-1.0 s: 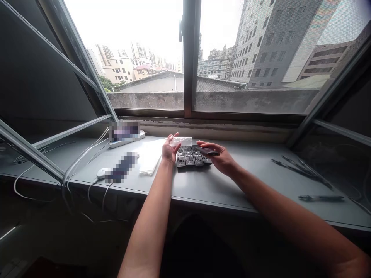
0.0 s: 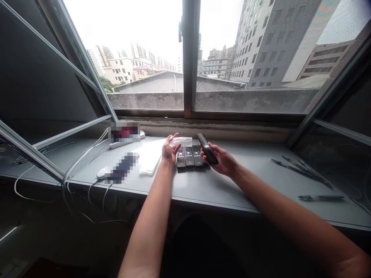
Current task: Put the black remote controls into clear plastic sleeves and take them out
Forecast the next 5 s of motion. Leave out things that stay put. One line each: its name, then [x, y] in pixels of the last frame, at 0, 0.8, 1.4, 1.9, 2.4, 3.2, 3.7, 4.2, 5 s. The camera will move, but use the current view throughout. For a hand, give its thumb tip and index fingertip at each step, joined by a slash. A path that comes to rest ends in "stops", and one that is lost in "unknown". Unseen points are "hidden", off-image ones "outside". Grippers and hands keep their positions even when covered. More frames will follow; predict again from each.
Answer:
black remote control: [207, 149] [203, 147] [209, 149] [205, 144] [202, 143] [198, 147] [200, 150] [197, 150] [194, 145]
clear plastic sleeve: [181, 142] [181, 142] [180, 141] [177, 141] [171, 140] [172, 142] [169, 141] [168, 134] [173, 120]
left hand: [173, 137]/[171, 134] [173, 137]/[171, 134] [172, 136]/[171, 136] [168, 136]/[172, 133] [159, 137]/[166, 132] [164, 137]/[167, 131] [174, 138]/[177, 130] [187, 139]/[189, 136] [182, 135]/[183, 138]
right hand: [208, 144]/[204, 144] [205, 150]/[203, 145] [206, 151]/[208, 146] [207, 146]/[204, 140] [206, 148]/[207, 143] [204, 149]/[204, 146] [206, 147]/[204, 146] [202, 148]/[200, 144] [199, 153]/[197, 155]

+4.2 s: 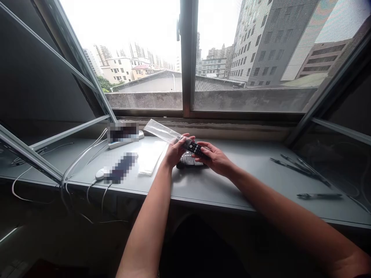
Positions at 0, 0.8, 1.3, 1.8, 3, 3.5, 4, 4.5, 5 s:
black remote control: [196, 150] [193, 144] [193, 141] [191, 136] [187, 143] [186, 143] [183, 147] [186, 148] [187, 149]
clear plastic sleeve: [166, 134] [171, 120] [176, 126] [181, 127] [181, 138] [180, 137] [177, 144] [183, 146] [184, 148]
left hand: [186, 138]/[188, 135] [181, 134]/[181, 137] [187, 139]/[186, 142] [188, 139]/[187, 144] [184, 137]/[183, 142] [187, 138]/[187, 144] [176, 134]/[177, 137] [187, 139]/[189, 142] [181, 137]/[182, 139]
right hand: [201, 148]/[198, 144] [198, 152]/[196, 155] [202, 147]/[200, 152] [202, 147]/[198, 146] [199, 153]/[197, 152] [199, 153]/[198, 153] [197, 156]/[196, 153] [194, 157]/[195, 156] [198, 160]/[193, 151]

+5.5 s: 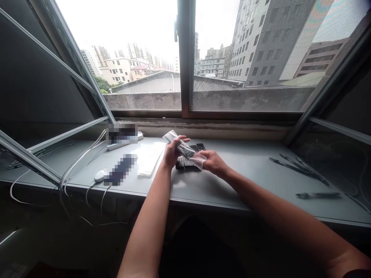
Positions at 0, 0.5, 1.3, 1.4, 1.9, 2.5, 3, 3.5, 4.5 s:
black remote control: [184, 148] [180, 146] [186, 151] [186, 151] [187, 152] [188, 153] [187, 148] [190, 146] [194, 145]
clear plastic sleeve: [184, 149] [181, 147] [187, 153] [187, 153] [187, 152] [188, 152] [187, 146] [190, 145] [194, 144]
left hand: [180, 137]/[184, 138] [168, 135]/[170, 134] [186, 140]/[189, 136] [186, 140]/[189, 136] [184, 138]/[188, 136] [186, 139]/[185, 144] [187, 143]/[192, 141] [189, 144]/[195, 143] [187, 142]/[191, 136]
right hand: [192, 159]/[195, 164] [195, 155]/[193, 156] [191, 163]/[188, 175] [191, 164]/[188, 176] [193, 171]/[187, 181] [190, 176]/[180, 176] [193, 162]/[190, 167] [194, 155]/[194, 160] [196, 150]/[203, 138]

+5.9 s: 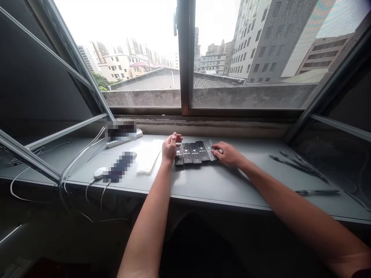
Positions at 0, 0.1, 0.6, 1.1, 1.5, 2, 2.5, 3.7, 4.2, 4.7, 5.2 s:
clear plastic sleeve: hidden hidden [152, 155] [153, 153] [154, 153] [156, 145] [180, 131] [199, 145] [195, 143] [196, 144] [182, 142]
left hand: [175, 133]/[181, 137] [175, 136]/[178, 137] [170, 144]/[164, 145] [171, 144]/[164, 142] [170, 144]/[164, 142] [170, 142]/[160, 134] [178, 133]/[173, 127] [194, 140]/[197, 142] [187, 136]/[185, 137] [192, 140]/[192, 140] [166, 135]/[172, 131]
right hand: [212, 151]/[210, 148] [213, 149]/[211, 148] [213, 149]/[213, 147] [213, 149]/[211, 147] [212, 149]/[211, 147] [212, 149]/[212, 147] [209, 151]/[207, 145] [206, 151]/[201, 150] [205, 151]/[200, 145] [201, 155]/[195, 147] [200, 159]/[193, 154]

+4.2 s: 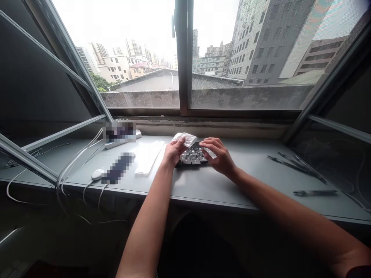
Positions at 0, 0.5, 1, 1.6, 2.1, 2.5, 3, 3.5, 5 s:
clear plastic sleeve: [194, 144] [194, 145] [180, 143] [183, 148] [184, 147] [184, 147] [183, 147] [182, 146] [179, 145]
left hand: [185, 137]/[184, 138] [190, 141]/[190, 141] [165, 136]/[170, 132] [161, 139]/[167, 135] [160, 140]/[165, 138] [159, 140]/[164, 138] [158, 140]/[164, 137] [156, 141]/[162, 137] [165, 137]/[163, 137]
right hand: [203, 151]/[198, 146] [200, 156]/[193, 147] [199, 160]/[191, 155] [197, 166]/[191, 150] [199, 163]/[192, 149] [199, 162]/[192, 148] [198, 162]/[190, 151] [199, 162]/[191, 151] [203, 155]/[197, 146]

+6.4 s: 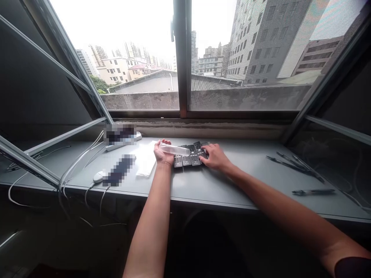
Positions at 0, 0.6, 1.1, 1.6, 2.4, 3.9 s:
black remote control: [201, 152] [207, 142] [210, 142] [208, 146] [209, 150] [204, 149]
right hand: [200, 157]/[201, 149] [210, 140]/[207, 138] [209, 150]/[205, 143] [210, 143]/[206, 144] [209, 145]/[201, 146] [208, 144]/[201, 147]

